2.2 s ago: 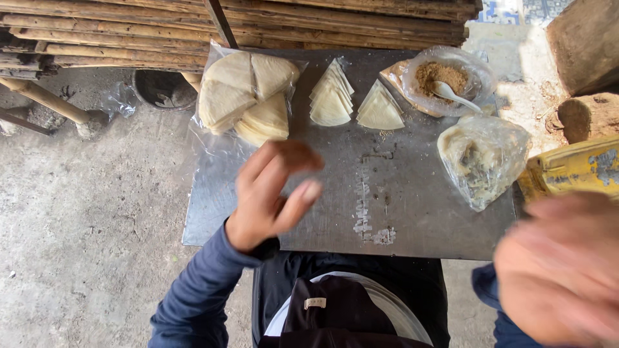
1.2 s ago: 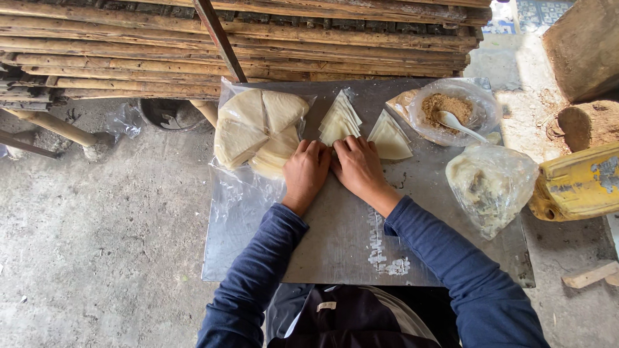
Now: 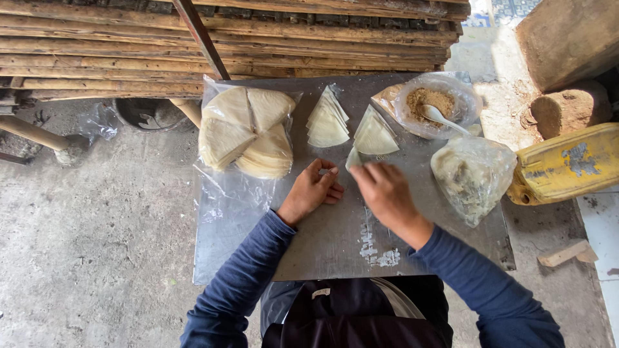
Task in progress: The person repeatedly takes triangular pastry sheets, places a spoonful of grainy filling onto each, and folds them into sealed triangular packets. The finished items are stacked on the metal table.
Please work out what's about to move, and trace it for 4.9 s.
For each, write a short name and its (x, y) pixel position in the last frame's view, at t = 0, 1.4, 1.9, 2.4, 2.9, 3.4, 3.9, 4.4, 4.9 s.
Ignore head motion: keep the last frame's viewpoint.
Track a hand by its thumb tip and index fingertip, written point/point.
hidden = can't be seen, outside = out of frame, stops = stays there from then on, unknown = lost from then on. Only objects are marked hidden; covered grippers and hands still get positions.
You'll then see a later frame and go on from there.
white plastic spoon: (441, 118) (439, 113) (446, 107) (451, 109) (392, 160) (368, 193) (368, 197) (450, 105) (443, 112)
triangular pastry sheet: (353, 159) (363, 191) (362, 192) (363, 191) (357, 194) stops
left hand: (336, 170)/(335, 169) (344, 197)/(337, 189) (343, 198)/(336, 188) (343, 200)/(337, 190) (339, 200)/(332, 189) (338, 199)/(333, 190) (340, 200)/(334, 191) (340, 195)/(337, 190) (342, 204)/(337, 193)
right hand: (357, 176)/(355, 167) (446, 128)/(451, 120) (455, 119)/(457, 111) (466, 116)/(462, 115) (417, 163)/(412, 160) (385, 200)/(384, 194) (388, 206)/(383, 200) (473, 120)/(467, 116) (379, 213)/(373, 205)

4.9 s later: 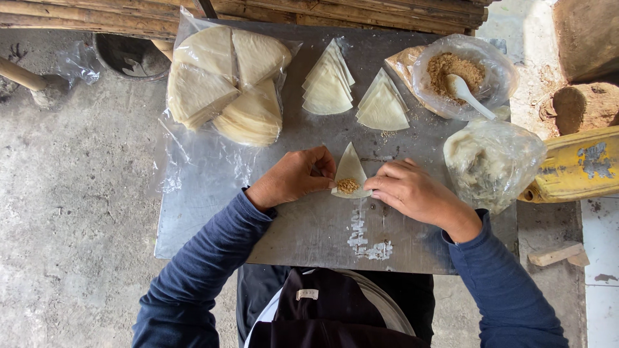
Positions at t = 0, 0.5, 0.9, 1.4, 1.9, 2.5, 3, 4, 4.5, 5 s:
triangular pastry sheet: (350, 176) (348, 173) (348, 172) (349, 171) (350, 168) (349, 164) (349, 163) (350, 159) (350, 158) (351, 153)
left hand: (333, 186)/(329, 173) (338, 186)/(335, 177) (338, 188)/(339, 180) (341, 199)/(345, 182) (343, 199)/(347, 181) (344, 174)/(340, 163) (342, 178)/(339, 169) (344, 173)/(339, 163) (343, 164)/(338, 157) (341, 161)/(337, 149)
right hand: (374, 200)/(368, 191) (361, 191)/(355, 184) (356, 193)/(351, 183) (356, 203)/(353, 188) (358, 192)/(353, 183) (353, 174)/(356, 168) (349, 180)/(351, 175) (350, 175)/(352, 167) (351, 170)/(353, 162) (352, 167)/(353, 157)

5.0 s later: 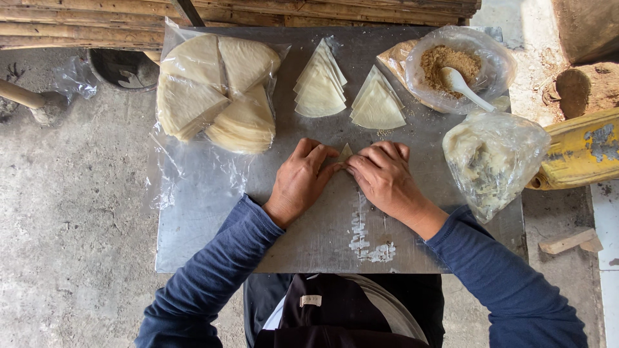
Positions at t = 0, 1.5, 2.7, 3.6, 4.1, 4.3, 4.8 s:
triangular pastry sheet: (377, 108) (377, 108) (377, 108) (369, 110) (347, 174) (352, 174) (352, 177)
left hand: (336, 168)/(332, 155) (333, 161)/(335, 150) (315, 144)/(311, 136) (317, 153)/(314, 147) (335, 177)/(328, 165) (334, 179)/(330, 167) (333, 178)/(330, 171)
right hand: (348, 172)/(349, 163) (348, 164)/(350, 148) (361, 278)/(360, 264) (385, 109)/(388, 110) (347, 205)/(347, 194) (387, 162)/(387, 151) (479, 97)/(480, 100)

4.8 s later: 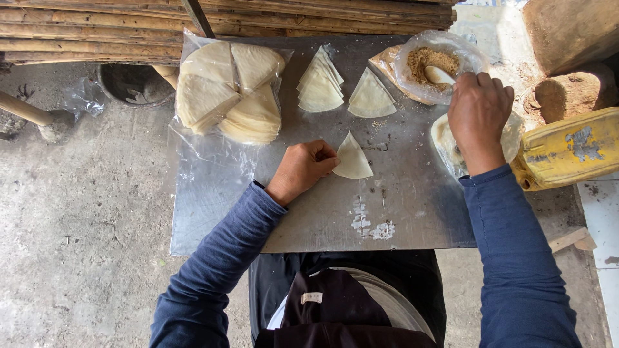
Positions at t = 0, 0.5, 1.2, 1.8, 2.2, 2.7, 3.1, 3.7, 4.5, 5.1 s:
white plastic spoon: (442, 77) (451, 78) (371, 152) (363, 157) (424, 106) (439, 83) stops
left hand: (335, 161)/(332, 157) (336, 161)/(332, 156) (332, 162)/(328, 156) (331, 164)/(328, 157) (330, 158)/(327, 155) (334, 159)/(333, 153) (339, 165)/(336, 158) (341, 170)/(340, 163) (344, 172)/(339, 162) (342, 159)/(338, 155)
right hand: (459, 89)/(460, 91) (474, 83)/(470, 89) (397, 153)/(396, 154) (384, 162)/(381, 157) (453, 116)/(449, 120) (440, 96)/(448, 83) (373, 179)/(372, 167) (354, 169)/(355, 163) (352, 184)/(351, 166) (351, 161)/(352, 157)

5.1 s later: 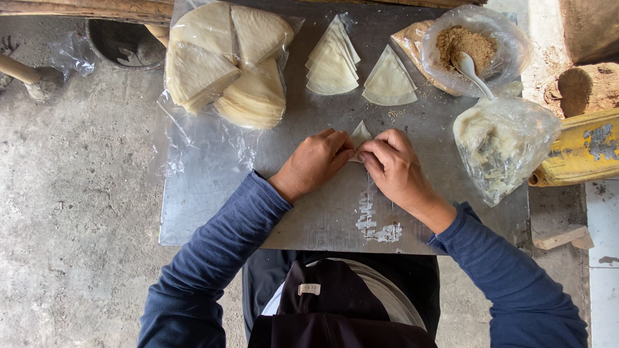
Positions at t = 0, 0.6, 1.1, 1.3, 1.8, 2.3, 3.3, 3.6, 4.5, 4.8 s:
triangular pastry sheet: (359, 144) (359, 140) (361, 138) (360, 138) (358, 141) (358, 139) (361, 151) (356, 140) (372, 292) hidden
left hand: (353, 153)/(349, 148) (351, 157)/(348, 148) (352, 149)/(349, 144) (353, 149)/(347, 143) (349, 143)/(347, 137) (349, 142)/(348, 134) (347, 157)/(352, 148) (343, 146)/(351, 127) (330, 118)/(331, 108) (324, 117)/(324, 109)
right hand: (362, 156)/(364, 152) (361, 156)/(362, 151) (358, 156)/(361, 150) (357, 159)/(360, 144) (359, 154)/(363, 140) (364, 148)/(364, 138) (366, 160)/(368, 150) (357, 157)/(363, 127) (378, 288)/(371, 276) (373, 231)/(374, 226)

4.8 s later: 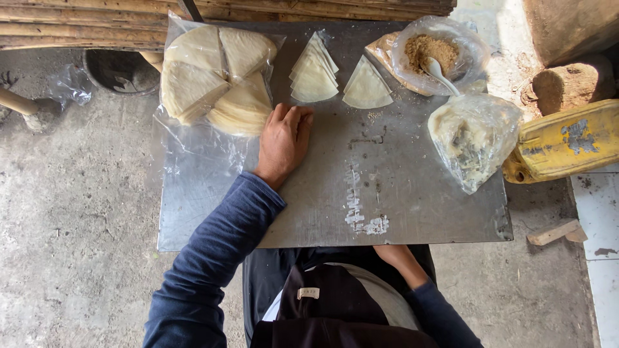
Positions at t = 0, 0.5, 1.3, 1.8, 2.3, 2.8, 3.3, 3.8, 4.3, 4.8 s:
white plastic spoon: (440, 75) (440, 75) (440, 75) (440, 75) (437, 69) (446, 71) (445, 72) (457, 66) (373, 138) (362, 147)
triangular pastry sheet: (367, 88) (367, 88) (362, 83) (355, 139) (358, 145) stops
left hand: (309, 118)/(309, 110) (312, 122)/(309, 118) (319, 127)/(318, 123) (336, 145)/(330, 138) (338, 149)/(330, 138) (337, 148)/(331, 140) (337, 150)/(330, 141) stops
right hand: (367, 229)/(368, 224) (383, 300)/(369, 283) (377, 88)/(379, 88) (354, 167)/(354, 158) (446, 90)/(454, 87) (456, 86)/(464, 82) (463, 80)/(460, 84) (480, 70)/(476, 76) (399, 137)/(396, 136) (386, 156)/(381, 148)

